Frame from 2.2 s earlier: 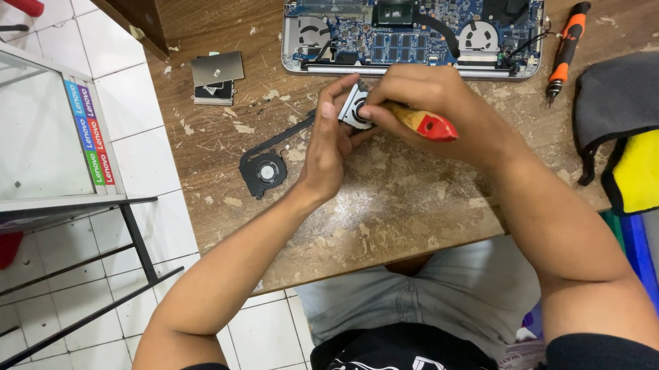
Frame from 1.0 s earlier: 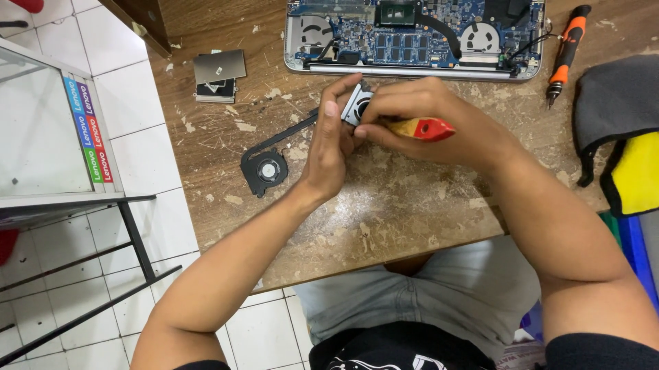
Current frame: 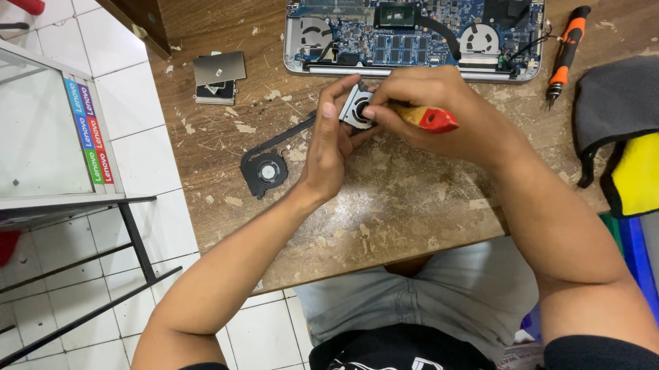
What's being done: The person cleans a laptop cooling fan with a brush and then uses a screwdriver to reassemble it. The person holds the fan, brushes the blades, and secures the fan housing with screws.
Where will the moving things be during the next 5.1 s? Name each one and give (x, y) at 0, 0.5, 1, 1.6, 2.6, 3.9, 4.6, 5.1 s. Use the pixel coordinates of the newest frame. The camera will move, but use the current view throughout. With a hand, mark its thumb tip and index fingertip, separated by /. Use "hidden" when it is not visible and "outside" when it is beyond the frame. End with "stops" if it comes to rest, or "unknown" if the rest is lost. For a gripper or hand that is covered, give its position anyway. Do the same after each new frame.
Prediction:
wooden brush with red handle tip: (414, 115) (419, 111) (414, 117) (407, 124) (418, 120) (408, 129) (411, 123) (404, 135)
right hand: (365, 115)/(373, 117) (371, 107)/(375, 108) (366, 116)/(371, 116) (360, 134)/(363, 137) (363, 123)/(369, 125) (361, 121)/(366, 122) (361, 117)/(365, 118) (354, 133)/(361, 137)

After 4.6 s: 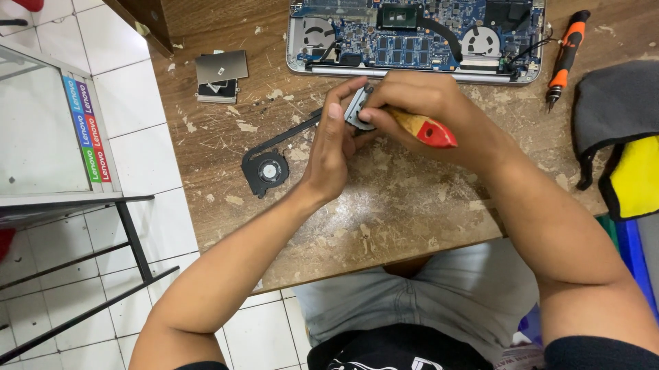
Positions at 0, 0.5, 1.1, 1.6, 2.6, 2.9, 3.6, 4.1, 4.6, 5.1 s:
wooden brush with red handle tip: (413, 124) (406, 136) (410, 126) (408, 128) (407, 128) (406, 128) (404, 129) (404, 129) (411, 119) (415, 124)
right hand: (364, 117)/(367, 119) (357, 133)/(363, 137) (361, 121)/(367, 123) (364, 119)/(369, 121) (365, 121)/(368, 122) (364, 121)/(369, 124) (365, 123)/(369, 123) (365, 124)/(369, 122) (367, 110)/(376, 110) (365, 135)/(369, 137)

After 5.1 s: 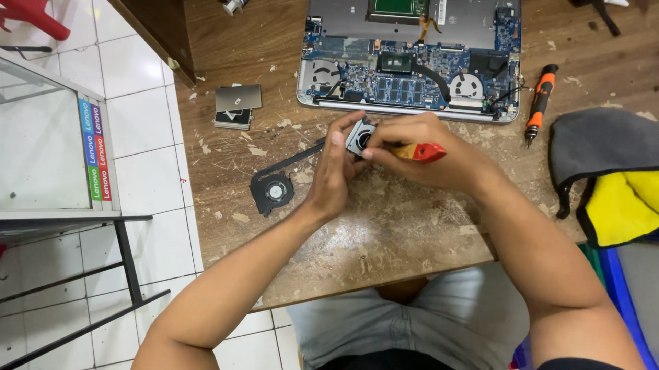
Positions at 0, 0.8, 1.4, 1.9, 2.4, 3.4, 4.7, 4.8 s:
wooden brush with red handle tip: (409, 152) (400, 167) (394, 169) (411, 155) (444, 118) (452, 162) (449, 167) (449, 167)
small silver and black cooling fan: (361, 139) (359, 143) (355, 140) (360, 146) (366, 145) (373, 158) (418, 116) (421, 113)
black heat pipe assembly with fan housings: (314, 150) (314, 150) (314, 150) (314, 150) (314, 150) (314, 150) (334, 151) (333, 152)
left hand: (333, 137)/(363, 115) (341, 142)/(372, 122) (334, 140)/(367, 117) (330, 141)/(366, 117) (338, 141)/(361, 118) (384, 164)/(372, 135) (366, 156)/(369, 131) (364, 154)/(365, 137)
right hand: (365, 161)/(368, 163) (353, 168)/(353, 174) (351, 163)/(347, 168) (366, 156)/(364, 161) (400, 127)/(406, 127) (463, 171)/(452, 163) unknown

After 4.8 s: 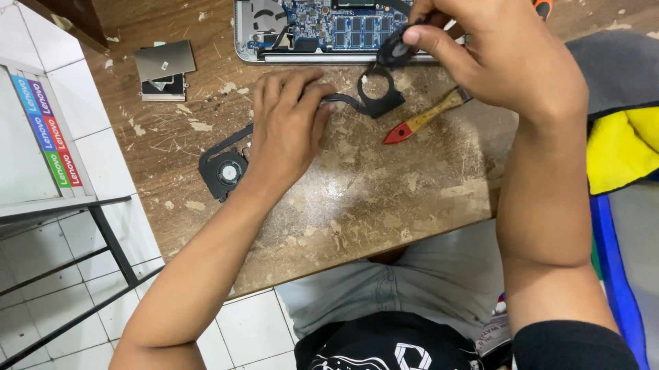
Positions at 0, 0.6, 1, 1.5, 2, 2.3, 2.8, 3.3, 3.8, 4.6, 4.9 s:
small silver and black cooling fan: (396, 48) (418, 73) (395, 95) (385, 121) (382, 123) (381, 123) (382, 126) (385, 124) (382, 126) stops
black heat pipe assembly with fan housings: (293, 110) (298, 132) (297, 143) (294, 145) (291, 145) (290, 145) (290, 149) (288, 145) stops
left hand: (334, 107)/(333, 87) (339, 125)/(334, 121) (372, 145)/(338, 132) (376, 164)/(339, 128) (355, 144)/(342, 123) (351, 142)/(344, 123) (355, 155)/(353, 125) (362, 154)/(358, 130) (373, 167)/(357, 130) (363, 155)/(357, 130) (359, 148)/(358, 131)
right hand: (414, 32)/(419, 22) (435, 54)/(436, 54) (419, 93)/(393, 73) (413, 104)/(388, 101) (400, 122)/(378, 94) (398, 121)/(379, 101) (396, 124)/(388, 112) (391, 111)/(385, 104) (392, 114)/(387, 106) (385, 112)/(382, 107) (386, 114)/(383, 107)

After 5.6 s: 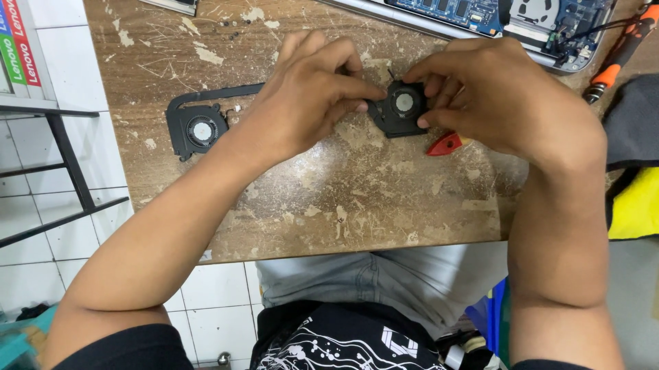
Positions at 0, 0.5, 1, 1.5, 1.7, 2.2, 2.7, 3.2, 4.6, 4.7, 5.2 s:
small silver and black cooling fan: (405, 103) (407, 105) (412, 109) (410, 108) (410, 104) (404, 98) (363, 86) (379, 92) (413, 109) stops
black heat pipe assembly with fan housings: (293, 96) (299, 89) (301, 90) (300, 87) (303, 84) (302, 77) (271, 75) (296, 83) (323, 86) (322, 89) (323, 93)
orange and black screwdriver: (624, 47) (624, 47) (624, 47) (624, 47) (624, 47) (624, 47) (546, 5) (623, 18) (518, 108) (513, 106) (513, 102)
left hand: (371, 114)/(383, 95) (347, 121)/(406, 111) (402, 150)/(404, 109) (400, 140)/(422, 100) (403, 132)/(423, 97) (394, 120)/(417, 88) (358, 94)/(365, 84) (392, 112)/(387, 85) (424, 122)/(428, 99) (423, 122)/(426, 102) (421, 113)/(424, 103)
right hand: (425, 123)/(406, 82) (457, 108)/(408, 74) (445, 95)/(432, 92) (444, 95)/(435, 98) (448, 94)/(437, 98) (493, 119)/(472, 112) (523, 29)/(538, 30) (576, 26)/(599, 19) (493, 106)/(494, 103) (494, 107)/(497, 101) (490, 101)/(493, 95)

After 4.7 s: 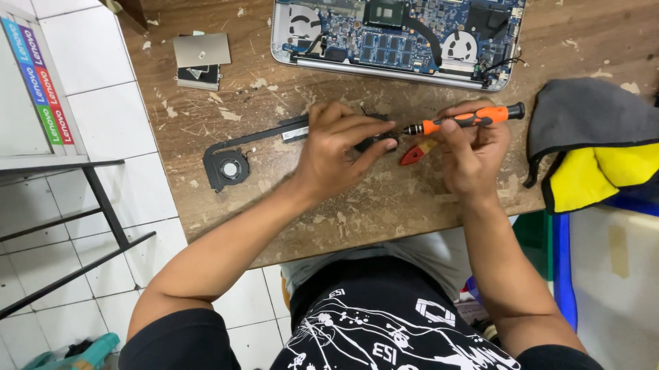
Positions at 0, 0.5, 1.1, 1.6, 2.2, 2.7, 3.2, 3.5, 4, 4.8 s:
orange and black screwdriver: (463, 119) (459, 117) (462, 135) (463, 134) (459, 134) (465, 137) (466, 137) (465, 137) (501, 106) (417, 53)
left hand: (390, 142)/(389, 125) (386, 136)/(387, 126) (387, 142)/(386, 137) (388, 141)/(387, 139) (389, 141)/(386, 146) (392, 150)/(390, 150) (393, 148)/(384, 156) (391, 147)/(384, 156) (398, 154)/(394, 124) (353, 165)/(388, 135)
right hand: (452, 120)/(455, 113) (445, 116)/(448, 109) (450, 133)/(449, 130) (449, 134)/(449, 131) (433, 136)/(443, 128) (437, 141)/(451, 132) (434, 142)/(447, 134) (432, 142)/(448, 133) (462, 111)/(486, 88) (397, 88)/(441, 28)

